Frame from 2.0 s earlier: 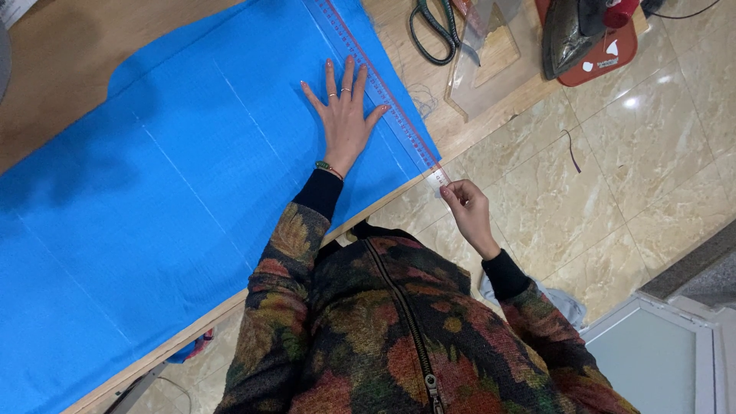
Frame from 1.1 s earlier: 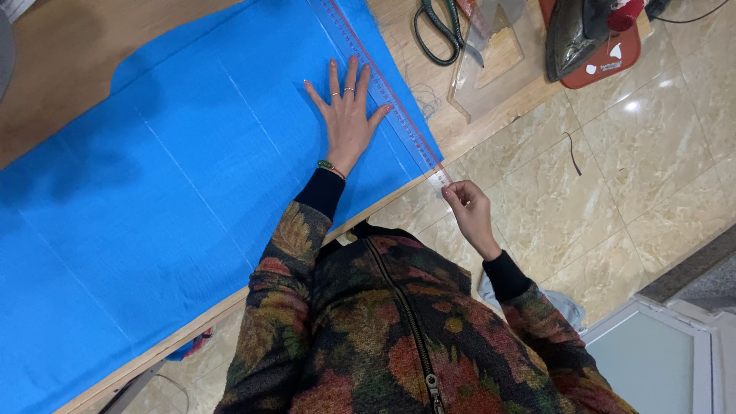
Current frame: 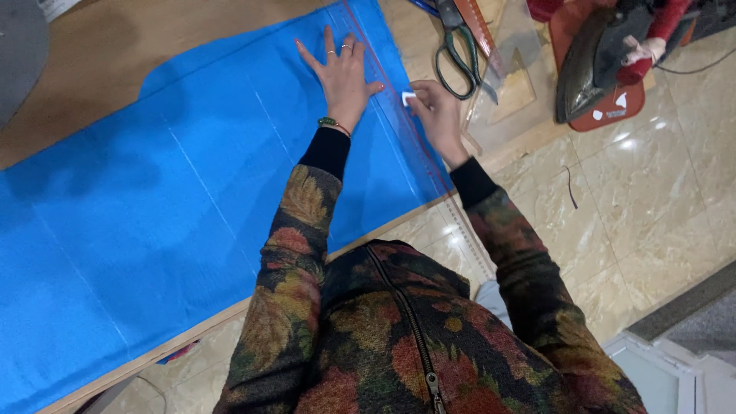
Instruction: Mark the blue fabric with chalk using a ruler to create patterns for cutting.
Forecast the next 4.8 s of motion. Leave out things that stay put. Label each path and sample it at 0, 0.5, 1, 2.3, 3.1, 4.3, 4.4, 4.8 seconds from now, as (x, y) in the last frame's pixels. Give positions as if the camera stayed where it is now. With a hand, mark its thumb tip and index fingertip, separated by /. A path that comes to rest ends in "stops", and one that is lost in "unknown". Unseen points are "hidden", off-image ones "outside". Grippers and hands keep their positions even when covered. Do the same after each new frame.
clear ruler with red markings: (414, 144) (406, 134) (408, 138) (413, 143) (352, 156) (457, 233) (458, 233) (451, 223)
white tailor's chalk: (407, 99) (362, 19) (398, 100) (472, 202) (418, 249) (464, 273) (463, 265) (452, 243)
left hand: (385, 82)/(360, 43) (383, 92)/(358, 44) (388, 92)/(359, 40) (420, 144)/(396, 98) (330, 148)/(314, 116) (434, 205)/(432, 174) stops
right hand: (408, 95)/(409, 85) (366, 22)/(367, 28) (399, 90)/(400, 100) (472, 199)/(473, 200) (418, 246)/(418, 247) (463, 268)/(465, 268) (460, 260)/(462, 261) (450, 237)/(451, 240)

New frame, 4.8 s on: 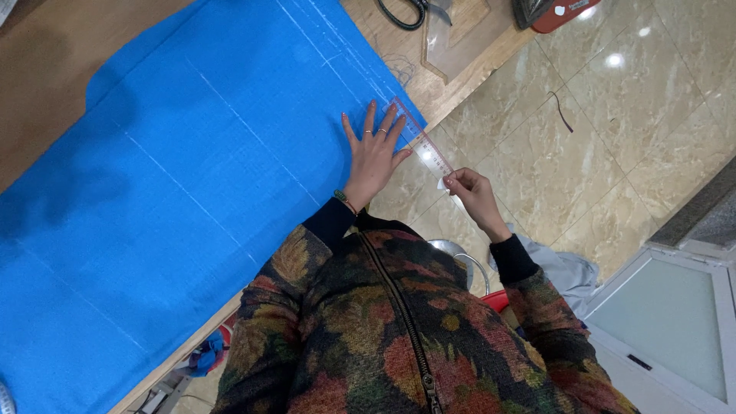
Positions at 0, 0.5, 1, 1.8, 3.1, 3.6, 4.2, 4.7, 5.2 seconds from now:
clear ruler with red markings: (437, 163) (438, 162) (462, 195) (460, 195) (418, 136) (424, 144) (424, 148) (421, 148) (431, 155)
white tailor's chalk: (443, 184) (442, 182) (452, 147) (412, 75) (436, 166) (443, 173) (437, 180) (433, 174) (439, 178)
left hand: (413, 149)/(404, 118) (414, 147)/(404, 118) (417, 153)/(404, 118) (418, 162)/(405, 120) (373, 86)/(363, 67) (375, 92)/(357, 67) (377, 97)/(357, 72) (376, 97)/(356, 72) (385, 104)/(368, 80)
right hand: (440, 179)/(442, 182) (442, 177)/(445, 179) (454, 137)/(454, 136) (419, 76)/(421, 82) (438, 165)/(438, 165) (444, 169)/(444, 172) (439, 177)/(438, 179) (434, 171)/(434, 173) (441, 175)/(441, 179)

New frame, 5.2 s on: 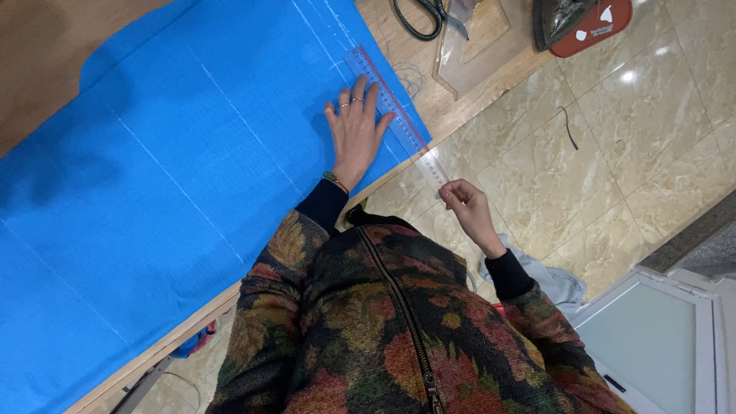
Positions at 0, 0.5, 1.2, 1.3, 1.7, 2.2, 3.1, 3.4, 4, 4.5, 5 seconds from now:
clear ruler with red markings: (432, 170) (433, 169) (435, 179) (435, 175) (435, 176) (431, 170) (407, 130) (403, 120) (400, 112) (399, 111) (406, 122)
white tailor's chalk: (438, 194) (445, 185) (353, 57) (348, 54) (380, 38) (449, 210) (435, 172) (431, 167) (428, 160) (426, 160) (392, 44)
left hand: (392, 112)/(376, 85) (395, 111)/(376, 85) (402, 116)/(369, 63) (402, 116)/(369, 63) (403, 117)/(369, 63) (400, 111)/(367, 63) (364, 75)/(347, 54) (363, 65)/(343, 46) (360, 62)/(340, 34) (362, 65)/(341, 39) (365, 52)/(318, 1)
right hand: (441, 191)/(441, 195) (446, 183)/(446, 184) (356, 44)/(361, 54) (349, 43)/(356, 51) (395, 35)/(397, 43) (452, 208)/(451, 212) (437, 166)/(436, 173) (433, 161)/(431, 168) (434, 153)/(432, 162) (431, 153)/(432, 163) (393, 40)/(397, 33)

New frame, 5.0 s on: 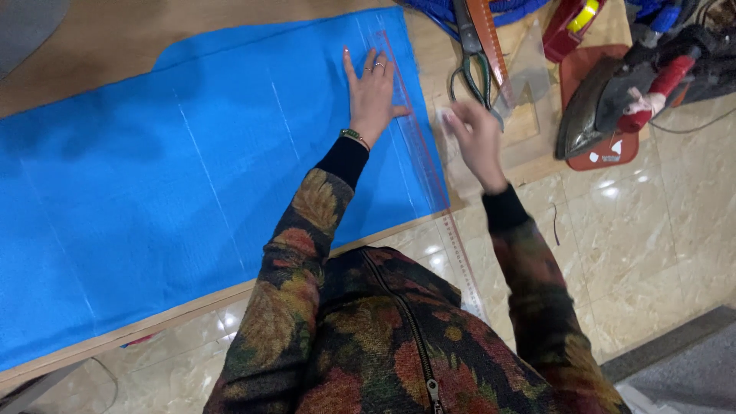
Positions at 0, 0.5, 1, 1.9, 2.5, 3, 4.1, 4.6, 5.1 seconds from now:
clear ruler with red markings: (430, 182) (425, 179) (424, 179) (416, 166) stops
white tailor's chalk: (444, 116) (372, 34) (424, 50) (435, 247) (430, 245) stops
left hand: (413, 112)/(388, 60) (412, 120)/(383, 51) (407, 123)/(386, 47) (409, 102)/(395, 36) stops
right hand: (447, 114)/(450, 109) (372, 24)/(374, 31) (423, 47)/(431, 52) (441, 242)/(435, 249) stops

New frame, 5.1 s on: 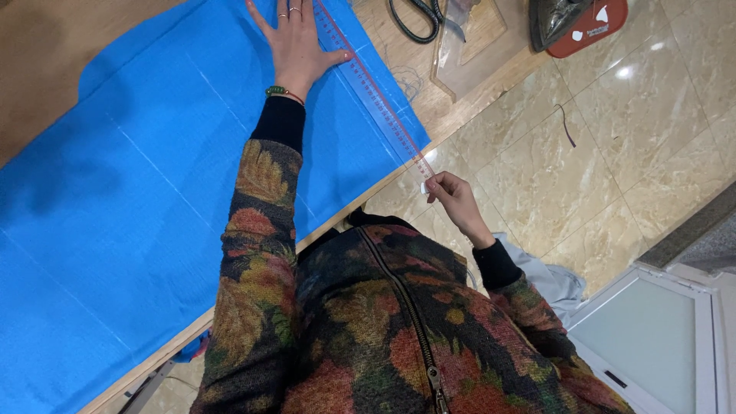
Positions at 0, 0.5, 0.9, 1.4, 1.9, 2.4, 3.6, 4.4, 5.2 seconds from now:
clear ruler with red markings: (382, 110) (382, 110) (380, 109) (390, 124) (390, 130) (383, 123) (282, 194) (278, 193) (275, 191)
white tailor's chalk: (423, 187) (423, 186) (423, 186) (434, 176) outside outside (328, 261) (318, 258) (315, 254)
left hand: (353, 50)/outside (352, 49)/outside (354, 45)/outside (355, 50)/outside (354, 62)/outside (356, 69)/outside (252, 146)/(214, 115) (248, 139)/(209, 112) (246, 135)/(204, 105)
right hand: (428, 182)/(426, 191) (427, 180)/(425, 189) (427, 180)/(426, 190) (433, 169)/(433, 171) outside outside (331, 257)/(330, 259) (321, 254)/(322, 259) (317, 249)/(317, 254)

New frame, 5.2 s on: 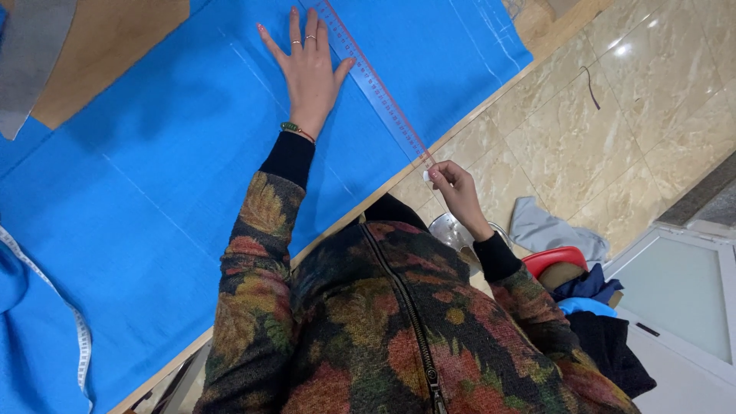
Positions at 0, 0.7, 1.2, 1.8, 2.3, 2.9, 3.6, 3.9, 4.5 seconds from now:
clear ruler with red markings: (389, 110) (401, 131) (399, 128) (398, 127) (390, 126) (347, 48) (297, 9) stops
white tailor's chalk: (427, 176) (434, 131) outside (377, 107) (427, 194) (428, 28) outside outside outside
left hand: (358, 53)/(322, 18) (357, 49)/(324, 17) (366, 57)/outside (368, 67)/outside (358, 57)/outside (358, 66)/(338, 37) (303, 22)/(280, 9) (299, 23)/(278, 10) (333, 21)/outside
right hand: (431, 170)/(428, 177) (437, 126)/(439, 132) outside outside (431, 192)/(428, 197) (424, 22)/(427, 23) outside outside outside

